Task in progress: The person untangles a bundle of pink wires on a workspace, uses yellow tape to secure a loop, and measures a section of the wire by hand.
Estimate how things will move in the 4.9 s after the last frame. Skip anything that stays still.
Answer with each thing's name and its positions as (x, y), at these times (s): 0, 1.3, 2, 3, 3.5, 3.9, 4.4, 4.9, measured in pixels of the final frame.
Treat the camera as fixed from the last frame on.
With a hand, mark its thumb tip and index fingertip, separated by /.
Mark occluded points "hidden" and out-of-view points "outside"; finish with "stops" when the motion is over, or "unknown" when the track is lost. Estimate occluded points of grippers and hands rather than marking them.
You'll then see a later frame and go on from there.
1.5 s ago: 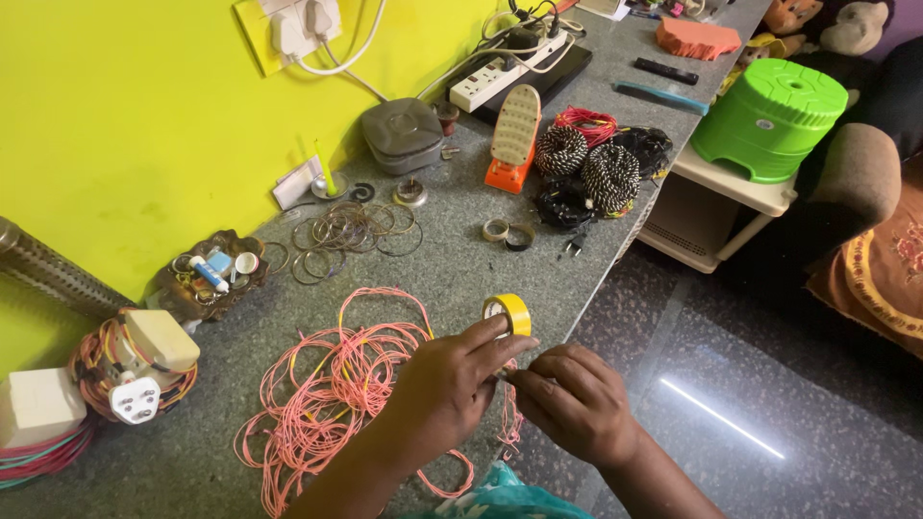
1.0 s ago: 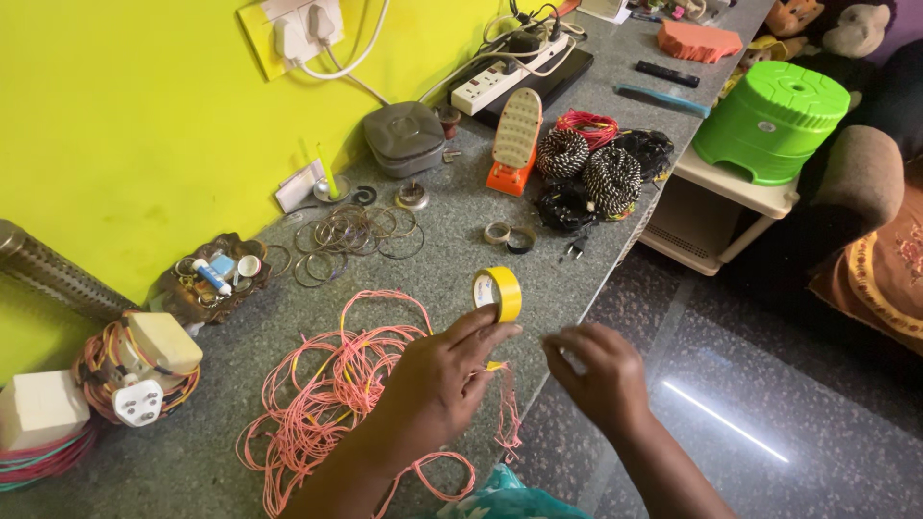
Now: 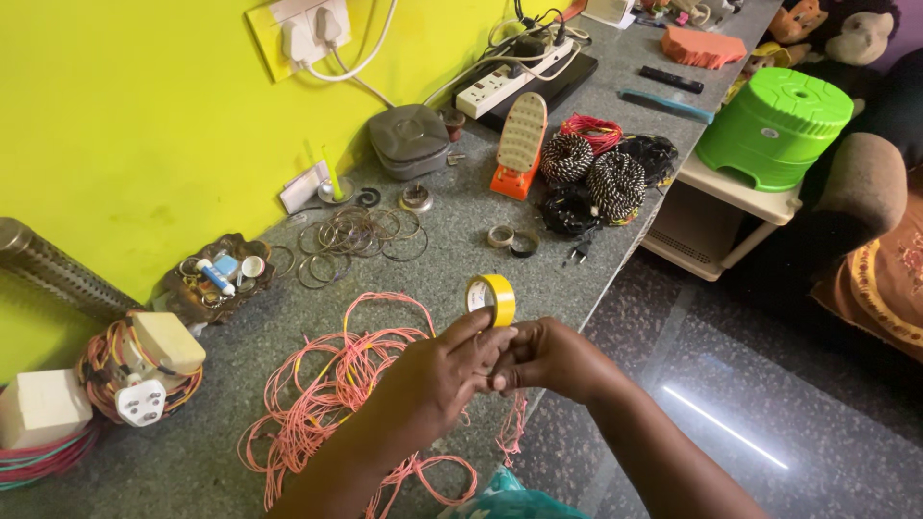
yellow tape roll: (490, 300) (343, 242) (327, 272) (510, 310) (513, 316) (512, 317) (508, 321) (513, 325)
bundle of pink wires: (335, 404) (369, 409) (372, 403) (337, 410) (339, 409) stops
left hand: (484, 382)/(512, 327) (376, 322)/(367, 269) (367, 332)/(348, 276) (509, 365)/(527, 335) (514, 365)/(531, 340) (514, 367)/(531, 342) (501, 368)/(520, 325) (523, 368)/(534, 334)
right hand: (496, 381)/(486, 369) (564, 365)/(553, 371) (574, 365)/(570, 357) (537, 356)/(543, 348) (536, 355)/(544, 347) (537, 361)/(539, 349) (543, 377)/(524, 366) (539, 365)/(535, 357)

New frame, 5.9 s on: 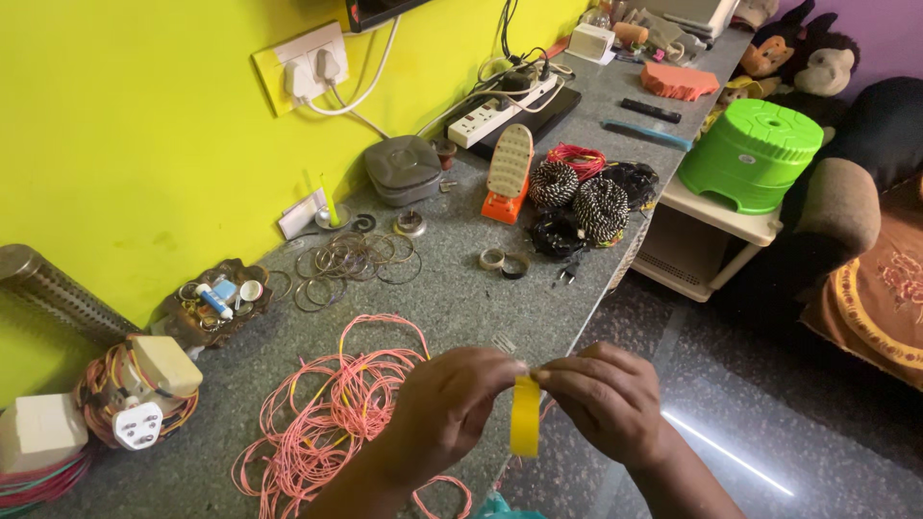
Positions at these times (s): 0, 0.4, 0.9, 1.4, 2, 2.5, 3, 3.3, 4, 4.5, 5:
yellow tape roll: (525, 418) (511, 407) (506, 347) (523, 344) (529, 341) (526, 339) (535, 332) (532, 324) (504, 318) (485, 322) (490, 329)
small razor blade: (505, 345) (505, 345) hidden hidden hidden hidden hidden hidden hidden (506, 344) (531, 385)
left hand: (509, 382)/(509, 361) (513, 386)/(506, 376) (511, 382)/(505, 366) (505, 394)/(512, 370) (509, 367)/(479, 338) (508, 369)/(483, 324) (501, 361)/(485, 334) (510, 360)/(477, 312) (502, 370)/(518, 344) (484, 375)/(492, 338) (484, 387)/(494, 348)
right hand: (543, 388)/(548, 370) (538, 394)/(551, 389) (533, 376)/(551, 358) (538, 378)/(520, 357) (531, 373)/(525, 357) (527, 374)/(514, 356) (551, 351)/(529, 335) (547, 339)/(532, 314) (552, 309)/(535, 302) (526, 398)/(504, 349) (550, 403)/(535, 392)

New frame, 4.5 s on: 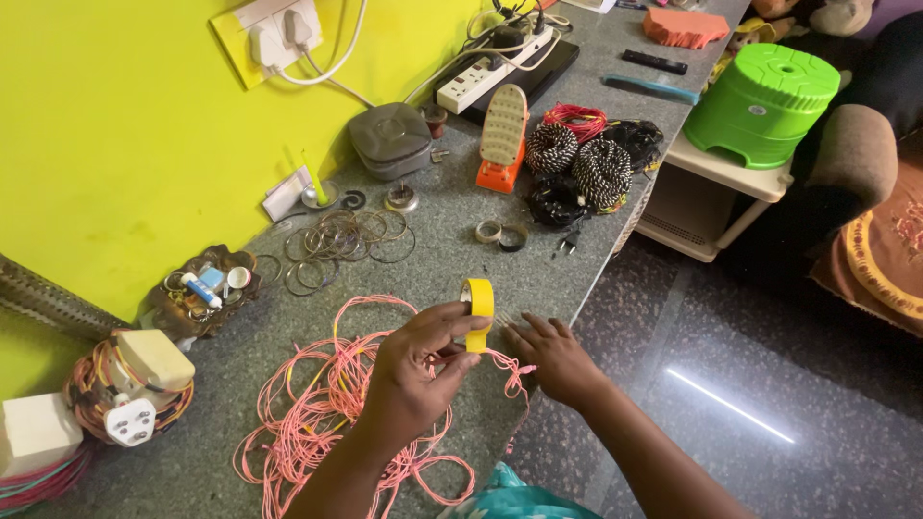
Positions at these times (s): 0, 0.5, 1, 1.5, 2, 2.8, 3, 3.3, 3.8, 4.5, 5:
yellow tape roll: (477, 304) (484, 311) (505, 313) (522, 322) (502, 295) (488, 295) (486, 297) (481, 308) (471, 285) (416, 273) (421, 285)
bundle of pink wires: (329, 404) (317, 409) (322, 412) (324, 415) (321, 415) (328, 410) (326, 412) (317, 413) (321, 415) (361, 423) (364, 421)
small razor blade: (503, 320) (531, 361) (530, 377) (512, 378) (547, 351) (518, 326) (512, 320) stops
left hand: (479, 359)/(485, 320) (478, 372)/(488, 331) (499, 371)/(524, 330) (507, 390)/(540, 345) (490, 365)/(512, 324) (492, 371)/(500, 322) (486, 369)/(496, 320) (489, 376)/(487, 319) (481, 377)/(489, 301) (427, 354)/(425, 291) (429, 359)/(431, 301)
right hand: (526, 374)/(502, 325) (550, 378)/(535, 367) (549, 380)/(558, 377) (521, 396)/(532, 376) (556, 353)/(558, 350) (538, 349)/(512, 319) (504, 385)/(498, 366) (507, 387)/(504, 381) (534, 357)/(507, 343) (553, 351)/(538, 351) (556, 339)/(555, 341)

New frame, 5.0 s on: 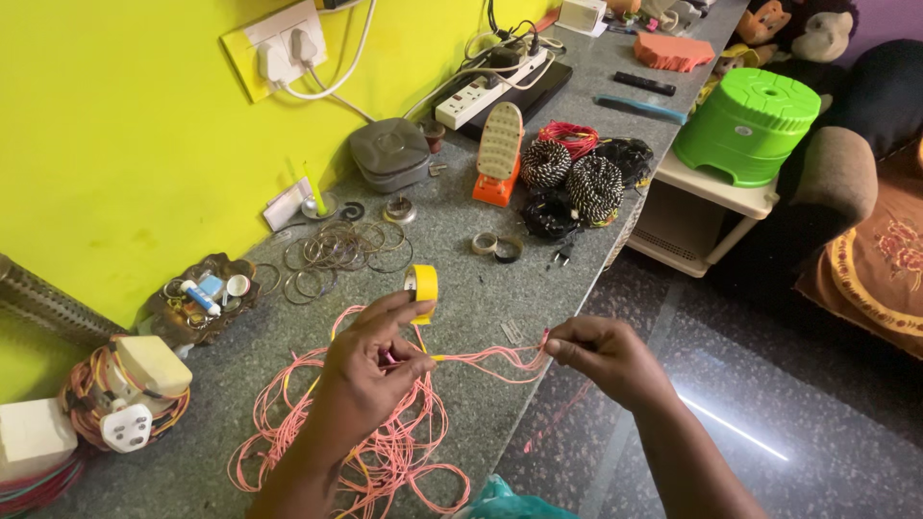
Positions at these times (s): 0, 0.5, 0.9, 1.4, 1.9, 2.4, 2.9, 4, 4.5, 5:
yellow tape roll: (421, 291) (286, 265) (194, 271) (222, 276) (410, 305) (474, 329) (527, 313) (534, 306) stops
bundle of pink wires: (363, 425) (356, 411) (347, 415) (341, 405) (330, 431) (322, 420) (342, 430) (349, 411) (329, 409) (348, 447)
left hand: (428, 364)/(431, 307) (318, 331)/(296, 275) (238, 325)/(198, 277) (257, 338)/(223, 288) (418, 374)/(410, 312) (470, 397)/(476, 340) (398, 363)/(392, 333) (271, 281)/(266, 271) (523, 374)/(538, 329) (416, 424)/(426, 390)
right hand: (552, 347)/(550, 349) (617, 345)/(607, 344) (664, 326)/(657, 325) (657, 341)/(652, 333) (559, 380)/(552, 356) (475, 364)/(468, 312) (522, 321)/(534, 282) (661, 385)/(654, 389) (551, 415)/(530, 403) (719, 335)/(700, 338)

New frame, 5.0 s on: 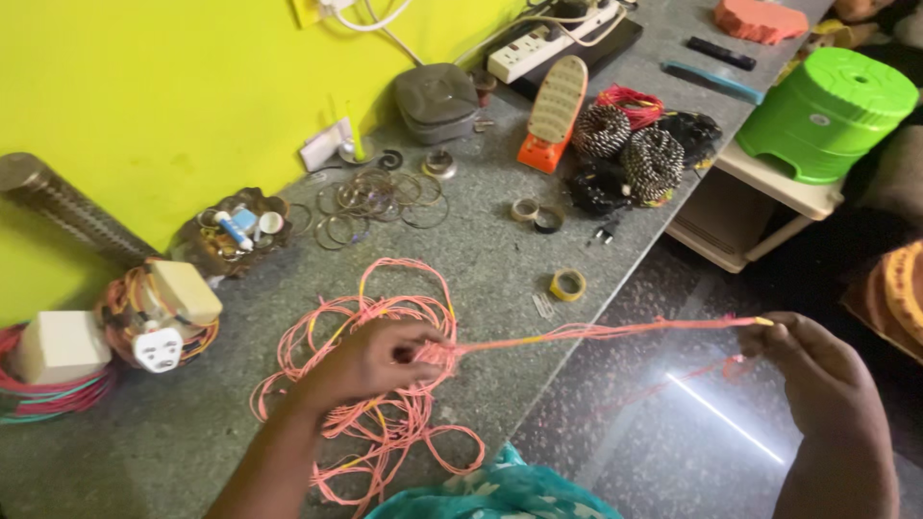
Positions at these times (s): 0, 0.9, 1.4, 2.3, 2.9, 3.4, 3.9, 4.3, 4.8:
bundle of pink wires: (368, 396) (370, 385) (366, 384) (371, 380) (373, 353) (376, 339) (415, 352) (374, 353) (379, 376)
left hand: (438, 384)/(451, 351) (401, 332)/(402, 294) (380, 321)/(377, 305) (373, 299)/(374, 288) (351, 263)/(355, 253) (308, 244)/(309, 244) (614, 331)/(613, 323) (579, 372)/(589, 313) (462, 322)/(469, 315)
right hand: (777, 335)/(752, 336) (729, 374)/(728, 370) (777, 385)/(781, 382) (844, 417)/(852, 424) (799, 416)/(797, 414) (736, 394)/(729, 390) (697, 336)/(674, 312) (706, 344)/(685, 343) (856, 350)/(836, 342)

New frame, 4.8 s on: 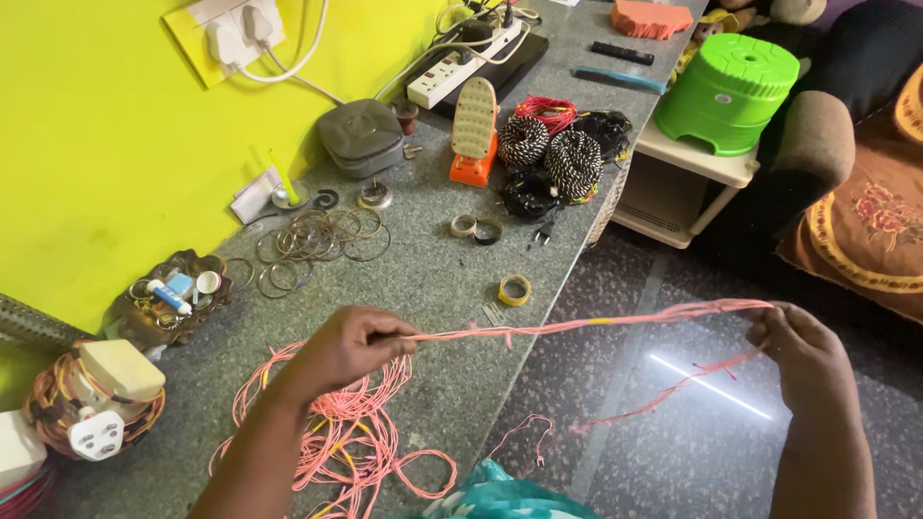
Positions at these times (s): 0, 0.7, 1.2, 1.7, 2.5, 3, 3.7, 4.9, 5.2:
bundle of pink wires: (339, 421) (344, 423) (312, 406) (308, 415) (332, 431) (297, 423) (335, 432) (294, 419) (300, 423)
left hand: (410, 352)/(417, 344) (425, 338)/(423, 331) (538, 351)/(533, 336) (471, 375)/(489, 335) (367, 354)/(379, 341) (486, 354)/(482, 349) (417, 361)/(426, 350) (519, 359)/(512, 351) (487, 391)/(501, 344)
right hand: (773, 313)/(757, 309) (709, 346)/(699, 345) (556, 359)/(537, 349) (666, 319)/(650, 318) (740, 335)/(736, 336) (598, 338)/(582, 327) (667, 318)/(657, 320) (553, 374)/(521, 351) (574, 365)/(562, 376)

